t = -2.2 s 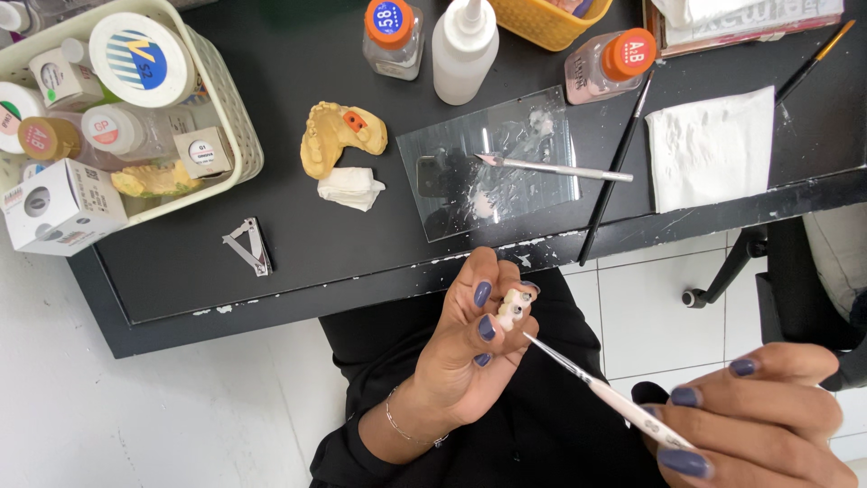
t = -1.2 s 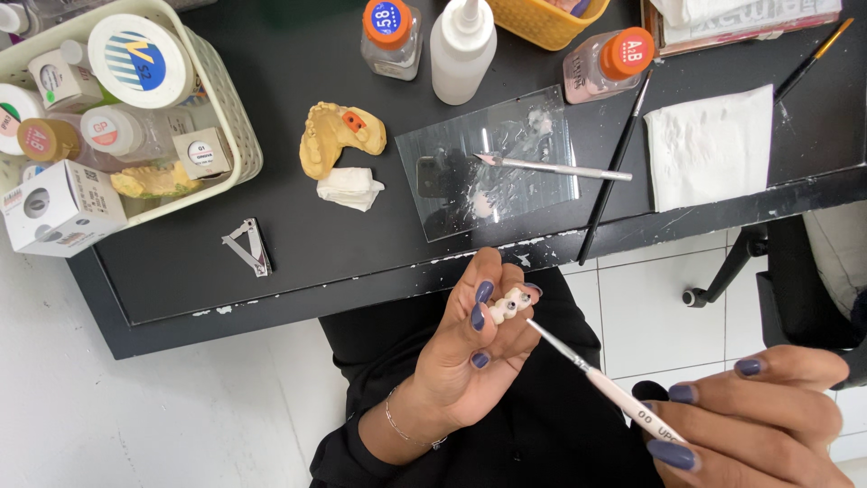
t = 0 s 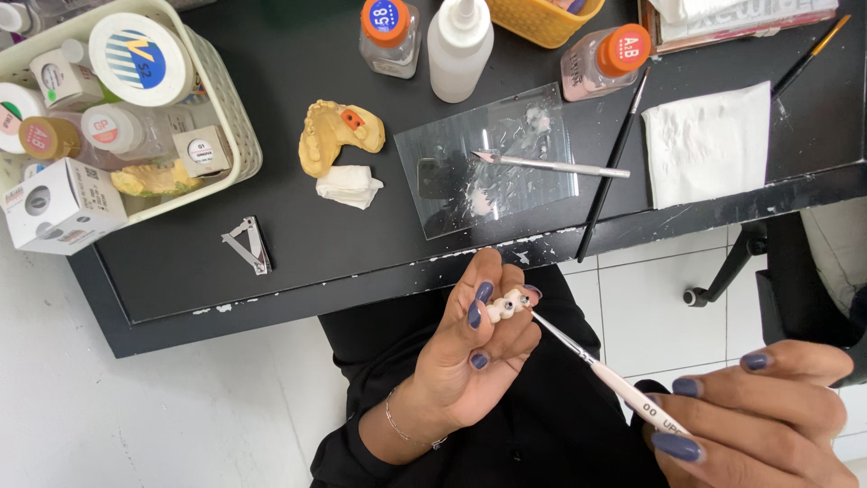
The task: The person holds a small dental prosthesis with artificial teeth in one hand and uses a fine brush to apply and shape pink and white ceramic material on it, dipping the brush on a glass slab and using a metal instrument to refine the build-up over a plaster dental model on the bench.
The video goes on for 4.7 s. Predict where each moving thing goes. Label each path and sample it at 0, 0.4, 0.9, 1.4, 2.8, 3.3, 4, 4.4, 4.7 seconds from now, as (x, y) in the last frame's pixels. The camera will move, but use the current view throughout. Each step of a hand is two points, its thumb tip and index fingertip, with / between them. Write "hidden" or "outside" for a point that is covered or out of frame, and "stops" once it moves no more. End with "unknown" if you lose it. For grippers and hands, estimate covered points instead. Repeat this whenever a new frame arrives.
small white dental bridge: (508, 305) (504, 298) (398, 230) (405, 225) (481, 312) (505, 342) (499, 338) (498, 333) (498, 328)
fine brush with pale pink handle: (639, 403) (670, 398) (647, 226) (596, 212) (701, 360) (657, 440) (649, 431) (652, 428) (654, 425)
left hand: (476, 311)/(480, 300) (472, 303)/(476, 290) (377, 235)/(389, 235) (379, 234)/(392, 231) (448, 326)/(458, 295) (479, 360)/(470, 309) (471, 351)/(466, 305) (466, 342)/(465, 301) (472, 339)/(470, 297)
right hand: (644, 408)/(663, 434) (700, 409)/(712, 409) (621, 203)/(620, 205) (570, 197)/(567, 192) (714, 415)/(713, 389) (692, 469)/(705, 451) (695, 480)/(703, 454) (689, 469)/(701, 449) (700, 461)/(708, 440)

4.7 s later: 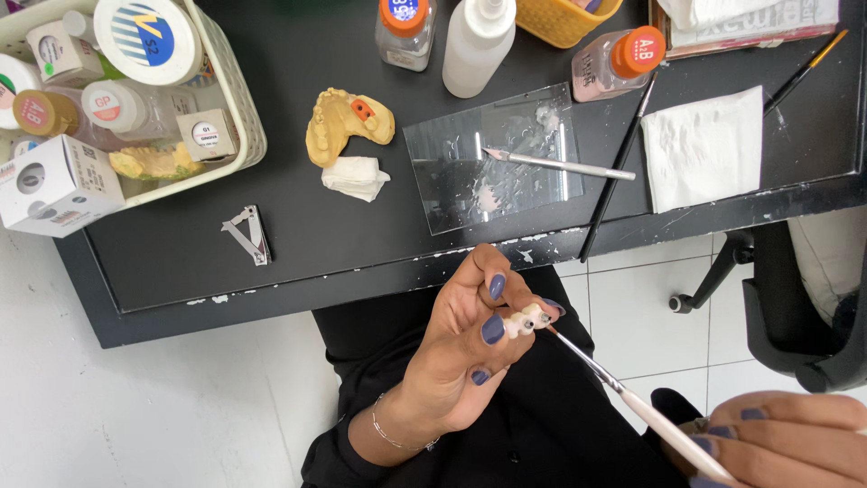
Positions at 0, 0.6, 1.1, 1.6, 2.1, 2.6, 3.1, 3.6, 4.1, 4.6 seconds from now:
small white dental bridge: (526, 321) (531, 322) (440, 245) (394, 193) (383, 201) (450, 283) (378, 269) (420, 276) (410, 275) (496, 321)
fine brush with pale pink handle: (661, 424) (661, 424) (714, 318) (585, 264) (587, 267) (674, 336) (575, 287) (653, 298) (588, 259) (576, 274)
left hand: (502, 331)/(494, 290) (499, 320)/(504, 292) (419, 256)/(424, 230) (367, 202)/(378, 195) (365, 209)/(370, 202) (414, 297)/(424, 289) (353, 282)/(359, 278) (391, 288)/(394, 285) (384, 284)/(390, 278) (480, 338)/(459, 303)
right hand: (707, 459)/(714, 439) (698, 461)/(707, 442) (706, 330)/(707, 324) (577, 257)/(575, 250) (590, 264)/(582, 256) (699, 347)/(697, 331) (576, 296)/(567, 273) (676, 308)/(675, 301) (594, 268)/(593, 251) (592, 307)/(593, 290)

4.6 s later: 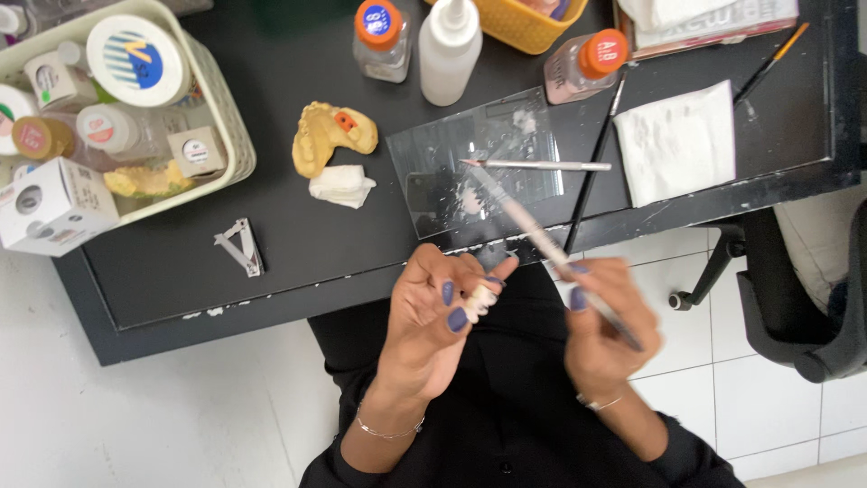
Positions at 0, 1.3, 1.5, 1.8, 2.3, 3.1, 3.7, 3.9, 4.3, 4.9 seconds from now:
small white dental bridge: (478, 302) (509, 455) (484, 402) (469, 357) (222, 398) (411, 280) (403, 274) stops
fine brush with pale pink handle: (555, 258) (524, 335) (493, 294) (460, 281) (207, 328) (412, 239) (398, 232) stops
silver metal craft knife: (535, 164) (535, 164) (535, 164) (535, 164) (535, 164) (507, 174) (540, 153) (565, 160) (558, 166) (544, 196)
left hand: (463, 318)/(444, 289) (485, 471)/(467, 370) (463, 410)/(444, 329) (457, 372)/(435, 314) (213, 413)/(173, 365) (404, 295)/(383, 250) (394, 286)/(374, 246) stops
right hand: (573, 289)/(572, 272) (542, 376)/(542, 358) (524, 337)/(519, 311) (496, 294)/(485, 278) (426, 269)/(408, 247) (557, 214)/(529, 174) (573, 200)/(553, 154) (593, 216)/(563, 163) (557, 191)/(544, 157) (549, 215)/(536, 186)

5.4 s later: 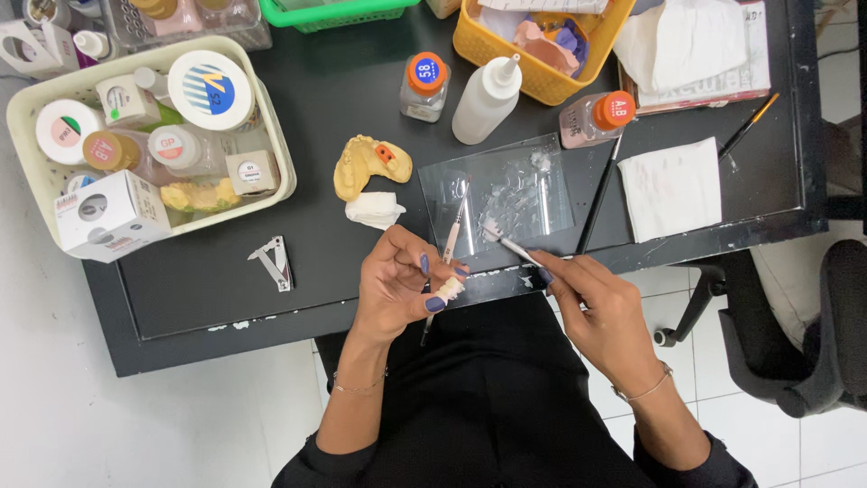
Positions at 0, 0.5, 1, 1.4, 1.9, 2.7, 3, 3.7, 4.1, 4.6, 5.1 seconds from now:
small white dental bridge: (450, 289) (450, 288) (451, 286) (455, 287) (454, 286) (457, 289) (455, 288) (535, 336) (452, 278) stops
fine brush with pale pink handle: (446, 260) (447, 255) (449, 258) (454, 255) (456, 253) (462, 254) (466, 256) (611, 318) (695, 241) (739, 240) (722, 237)
silver metal craft knife: (528, 258) (528, 263) (529, 268) (536, 255) (532, 255) (546, 228) (548, 220) (557, 217) stops
left hand: (444, 300)/(423, 263) (446, 296)/(425, 260) (448, 297)/(425, 260) (450, 293)/(429, 258) (449, 293)/(430, 258) (451, 293)/(431, 261) (448, 292)/(433, 256) (522, 341)/(509, 299) (440, 280)/(434, 248) stops
right hand: (553, 280)/(536, 249) (551, 280)/(533, 251) (549, 281)/(534, 257) (553, 271)/(543, 245) (548, 272)/(544, 244) (567, 235)/(570, 221) (563, 227)/(569, 210) (565, 258)/(568, 245) (625, 213)/(612, 210) (696, 199)/(689, 198) (682, 209)/(685, 212)

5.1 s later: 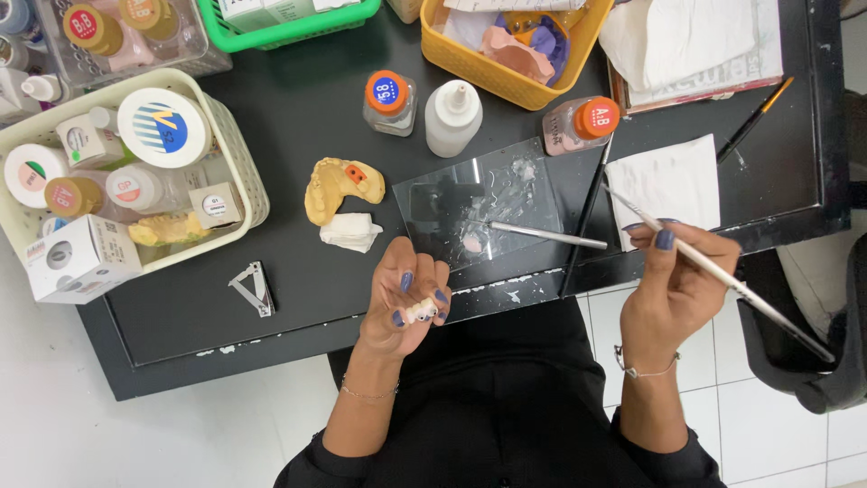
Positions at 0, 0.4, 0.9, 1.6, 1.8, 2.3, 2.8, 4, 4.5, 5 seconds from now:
small white dental bridge: (420, 312) (418, 313) (421, 311) (420, 311) (421, 309) (418, 308) (417, 308) (420, 302) (421, 302) (447, 316)
fine brush with pale pink handle: (707, 266) (602, 258) (570, 249) (550, 273) (543, 270) (559, 260) (620, 259) (582, 298) (580, 299) (627, 341)
left hand: (404, 315)/(403, 279) (404, 318)/(404, 281) (403, 315)/(404, 281) (404, 318)/(403, 283) (404, 317)/(403, 282) (403, 315)/(402, 280) (401, 316)/(400, 281) (404, 308)/(401, 278) (404, 311)/(402, 278) (424, 322)/(423, 310)
right hand: (664, 234)/(668, 235) (567, 249)/(579, 243) (551, 241)/(556, 235) (554, 302)/(547, 269) (555, 301)/(544, 270) (588, 293)/(567, 268) (613, 290)/(614, 263) (601, 297)/(588, 290) (593, 296)/(580, 289) (688, 362)/(652, 349)

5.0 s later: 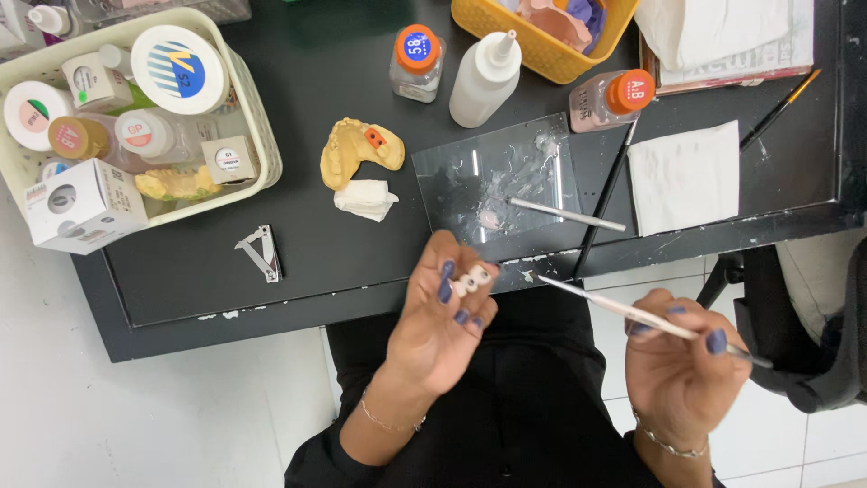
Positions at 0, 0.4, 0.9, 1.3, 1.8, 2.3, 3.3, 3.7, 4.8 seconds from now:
small white dental bridge: (470, 282) (462, 311) (446, 305) (441, 301) (508, 317) (413, 300) (447, 303) (542, 353) (490, 291)
fine brush with pale pink handle: (648, 319) (605, 300) (601, 300) (592, 293) (683, 379) (572, 310) (613, 308) (714, 450) hidden
left hand: (449, 285)/(444, 276) (438, 316)/(439, 297) (425, 315)/(423, 295) (417, 306)/(419, 293) (480, 316)/(479, 311) (380, 304)/(393, 298) (421, 306)/(423, 301) (513, 355)/(506, 343) (470, 292)/(474, 283)
right hand: (711, 340)/(673, 327) (601, 293)/(605, 285) (592, 290)/(591, 279) (584, 288)/(580, 273) (707, 382)/(705, 377) (554, 302)/(548, 281) (617, 312)/(603, 301) (728, 456)/(712, 420) unknown

